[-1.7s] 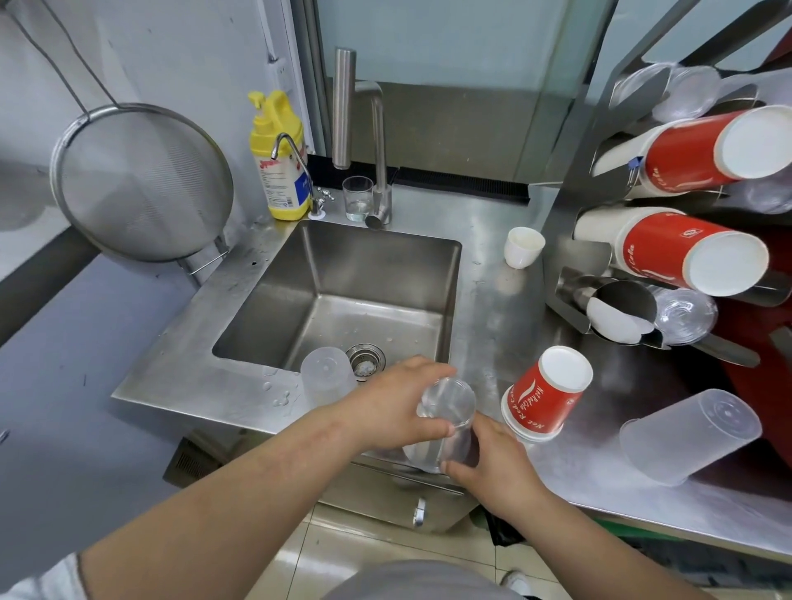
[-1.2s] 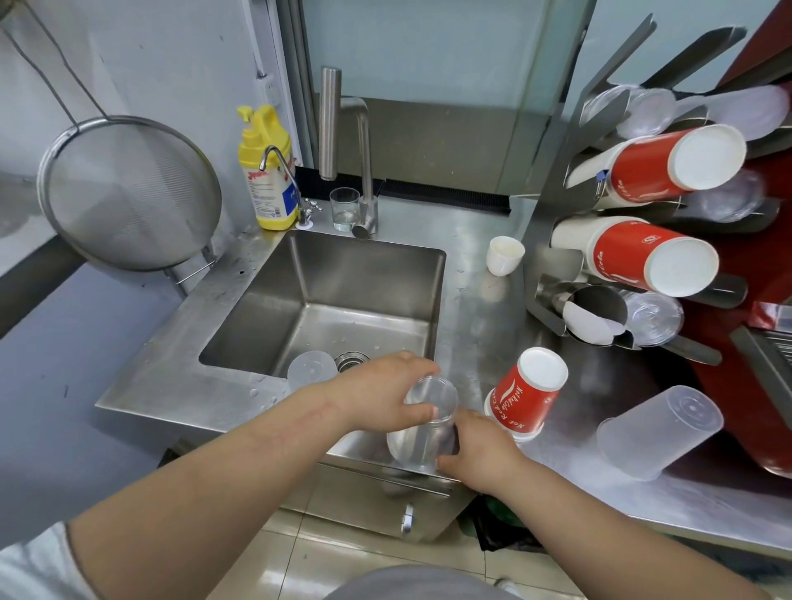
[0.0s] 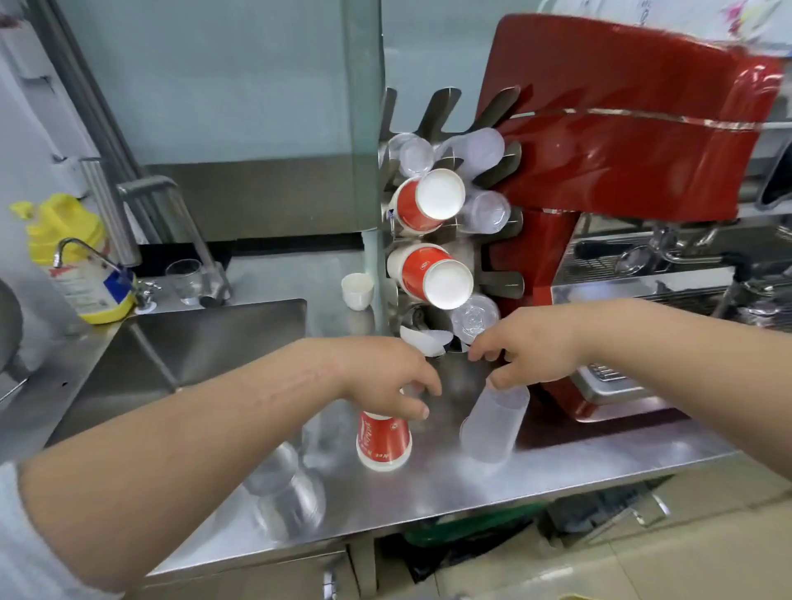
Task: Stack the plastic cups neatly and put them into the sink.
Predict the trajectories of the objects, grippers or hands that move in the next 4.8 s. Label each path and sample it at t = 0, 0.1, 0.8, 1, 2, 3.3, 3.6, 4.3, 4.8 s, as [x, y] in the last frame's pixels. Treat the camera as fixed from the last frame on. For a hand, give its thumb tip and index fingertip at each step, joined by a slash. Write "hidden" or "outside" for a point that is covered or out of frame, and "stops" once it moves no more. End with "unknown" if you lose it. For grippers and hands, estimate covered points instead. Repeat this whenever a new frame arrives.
tall frosted plastic cup: [494, 419] [494, 419] [499, 414] [496, 415] [435, 387] [54, 463] [85, 481] [134, 510] [152, 516]
left hand: [427, 408]/[437, 390] [449, 394]/[446, 380] [503, 414]/[498, 379] [503, 410]/[502, 380] [425, 384]/[426, 339] [20, 470]/[26, 404] [63, 488]/[69, 428] [123, 503]/[122, 443] [143, 516]/[141, 458]
right hand: [482, 384]/[462, 358] [510, 379]/[490, 354] [510, 421]/[519, 344] [507, 422]/[510, 356] [443, 403]/[431, 345] [64, 481]/[43, 415] [95, 497]/[76, 432] [140, 503]/[123, 449] [152, 512]/[139, 469]

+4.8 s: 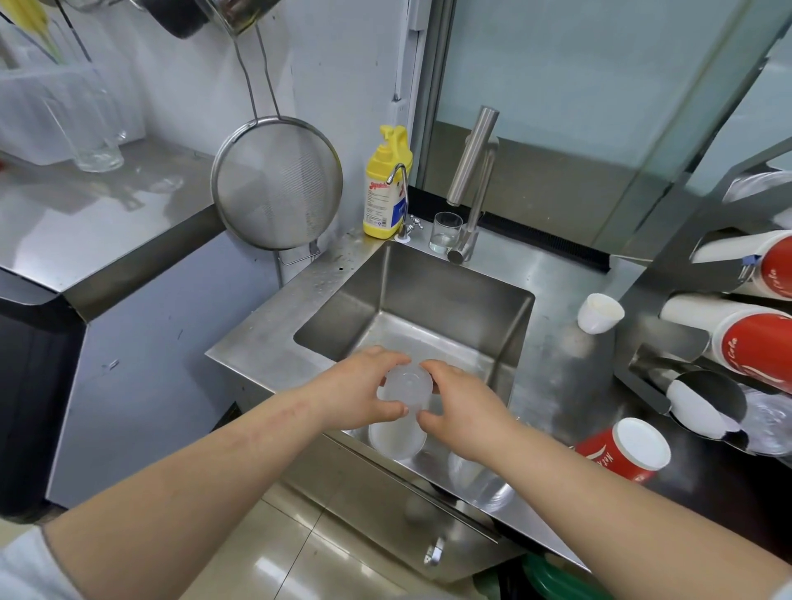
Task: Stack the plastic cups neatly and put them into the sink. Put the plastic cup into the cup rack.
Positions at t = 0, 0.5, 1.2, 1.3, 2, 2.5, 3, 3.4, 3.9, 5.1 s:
tall frosted plastic cup: [402, 409] [403, 406] [397, 422] [397, 425] [448, 371] [778, 275] outside outside outside outside
frosted plastic cup: [397, 434] [398, 434] [393, 441] [392, 443] [435, 378] [753, 278] outside outside hidden hidden
left hand: [409, 408]/[412, 361] [394, 413]/[401, 369] [379, 455]/[380, 430] [376, 457]/[377, 432] [397, 389]/[403, 380] [616, 286]/[624, 275] outside outside outside outside
right hand: [416, 409]/[413, 370] [413, 406]/[413, 342] [399, 424]/[396, 364] [399, 428]/[395, 367] [458, 390]/[449, 317] [791, 309]/outside outside outside outside outside

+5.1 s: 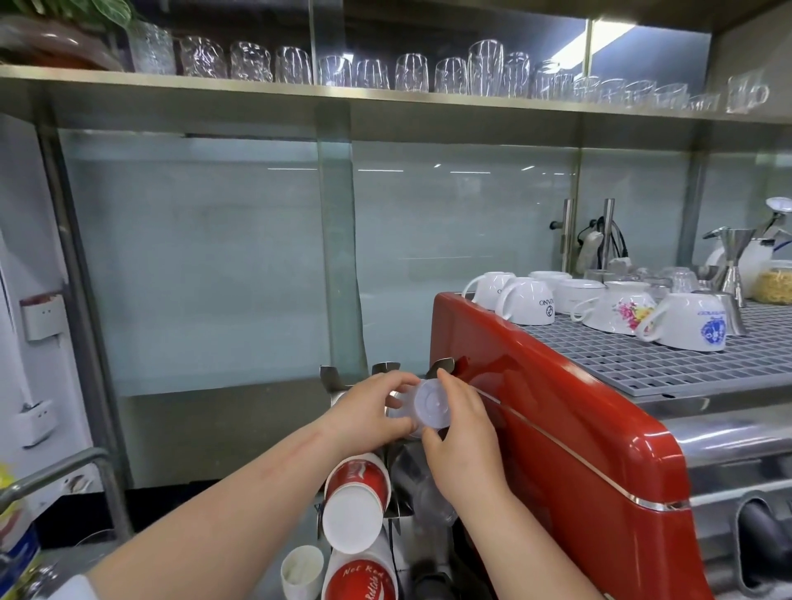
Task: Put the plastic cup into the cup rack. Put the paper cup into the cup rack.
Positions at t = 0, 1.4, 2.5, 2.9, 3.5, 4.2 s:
tall frosted plastic cup: [427, 403] [421, 416] [409, 431] stops
left hand: [420, 424]/[422, 385] [409, 427]/[423, 397] [307, 474]/[317, 462] outside outside outside
right hand: [428, 422]/[440, 368] [428, 438]/[429, 392] [363, 461]/[382, 444] outside outside outside

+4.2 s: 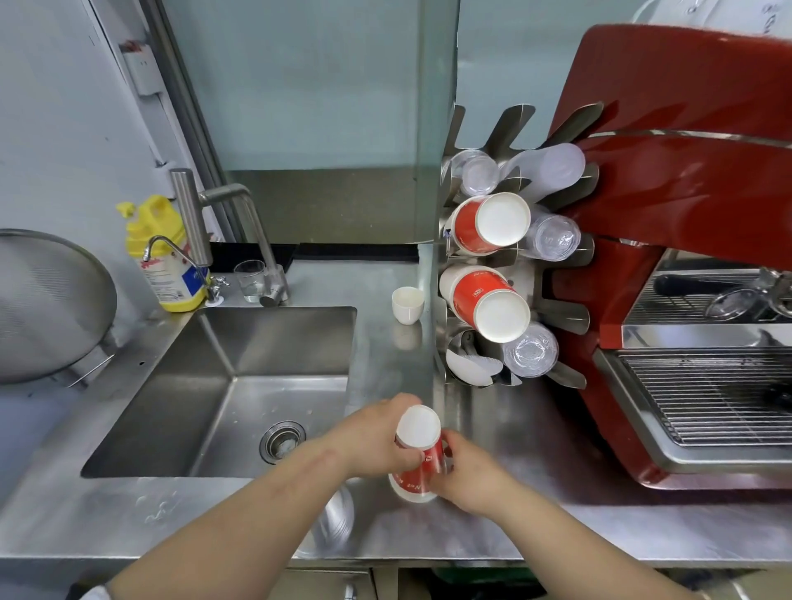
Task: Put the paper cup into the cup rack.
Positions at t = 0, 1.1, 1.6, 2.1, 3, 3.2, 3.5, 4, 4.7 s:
red paper cup: [418, 453] [442, 419] [471, 384] [499, 356] [497, 317] [498, 313] [495, 310] [493, 299] [493, 303]
left hand: [417, 454]/[420, 417] [414, 458]/[420, 378] [452, 434]/[456, 331] [492, 412]/[502, 312] [501, 364]/[510, 284] [503, 355]/[510, 281] [502, 348]/[509, 279] [492, 342]/[507, 276] [491, 342]/[499, 273]
right hand: [422, 478]/[427, 440] [456, 463]/[470, 391] [476, 425]/[512, 341] [488, 380]/[527, 307] [484, 352]/[512, 285] [485, 347]/[507, 284] [486, 342]/[503, 282] [474, 332]/[494, 271] [483, 332]/[496, 274]

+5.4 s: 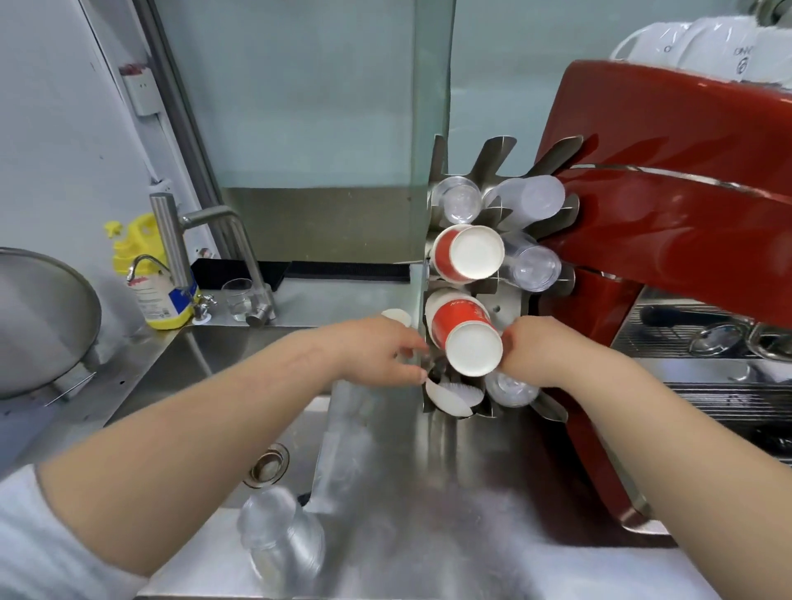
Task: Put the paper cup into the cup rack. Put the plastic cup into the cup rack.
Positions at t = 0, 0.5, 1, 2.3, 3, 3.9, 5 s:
clear plastic cup stack: [281, 536] [281, 536] [293, 534] [325, 522] [397, 434] [540, 305] [526, 267]
left hand: [425, 373]/[430, 350] [329, 471]/[345, 435] [276, 561]/[311, 466] [268, 543]/[289, 465] [333, 482]/[354, 373] [591, 344]/[626, 230] [568, 281]/[596, 205]
right hand: [492, 352]/[514, 364] [414, 481]/[434, 477] [326, 571]/[327, 501] [330, 558]/[332, 490] [423, 510]/[425, 413] [555, 346]/[597, 275] [542, 296]/[582, 235]

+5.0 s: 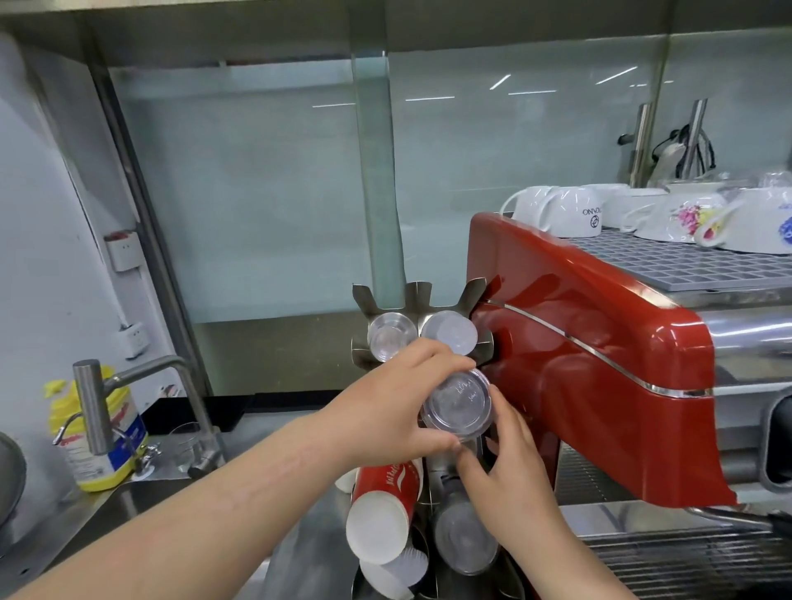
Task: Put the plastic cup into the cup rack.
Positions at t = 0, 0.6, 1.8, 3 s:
clear plastic cup stack: [457, 403] [468, 401] [466, 387] [451, 392]
left hand: [462, 441]/[477, 359] [472, 429]/[491, 362] [470, 408]/[494, 353] [438, 380]/[444, 379]
right hand: [456, 447]/[486, 379] [457, 439]/[487, 375] [470, 417]/[492, 358] [464, 416]/[479, 365]

